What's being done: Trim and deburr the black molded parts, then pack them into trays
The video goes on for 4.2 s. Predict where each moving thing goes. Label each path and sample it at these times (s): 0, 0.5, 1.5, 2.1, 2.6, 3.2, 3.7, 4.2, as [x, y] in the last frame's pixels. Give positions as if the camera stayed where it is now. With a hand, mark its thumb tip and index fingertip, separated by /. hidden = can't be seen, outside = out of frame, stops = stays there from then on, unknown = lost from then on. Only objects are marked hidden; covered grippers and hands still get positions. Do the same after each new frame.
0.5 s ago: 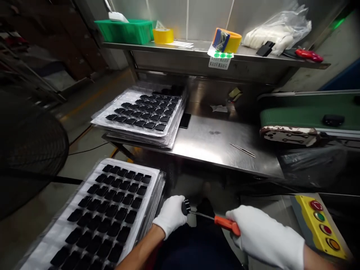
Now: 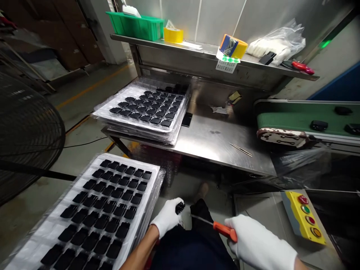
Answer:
black molded plastic part: [180, 208] [181, 210] [187, 192] [185, 182] [211, 172] [235, 136] [257, 104] [257, 96]
red air blow gun with metal nozzle: [224, 229] [216, 227] [232, 215] [221, 212] [248, 204] [264, 171] hidden hidden
left hand: [188, 211]/[186, 211] [190, 211]/[188, 211] [196, 196]/[196, 196] [181, 175]/[188, 174] [216, 170]/[215, 172] unknown
right hand: [237, 241]/[233, 245] [230, 237]/[228, 241] [240, 229]/[239, 230] [226, 226]/[224, 226] [247, 221]/[250, 220] [258, 167]/[257, 168] unknown

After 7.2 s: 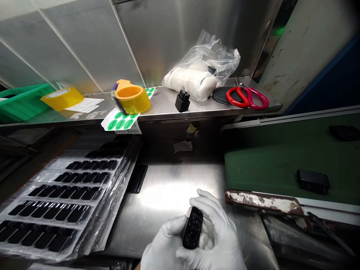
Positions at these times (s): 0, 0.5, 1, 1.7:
black molded plastic part: [193, 228] [191, 219] [191, 220] [190, 239]
right hand: [179, 255]/[192, 203] [195, 228]/[190, 209] [190, 229]/[187, 213] [188, 240]/[190, 220]

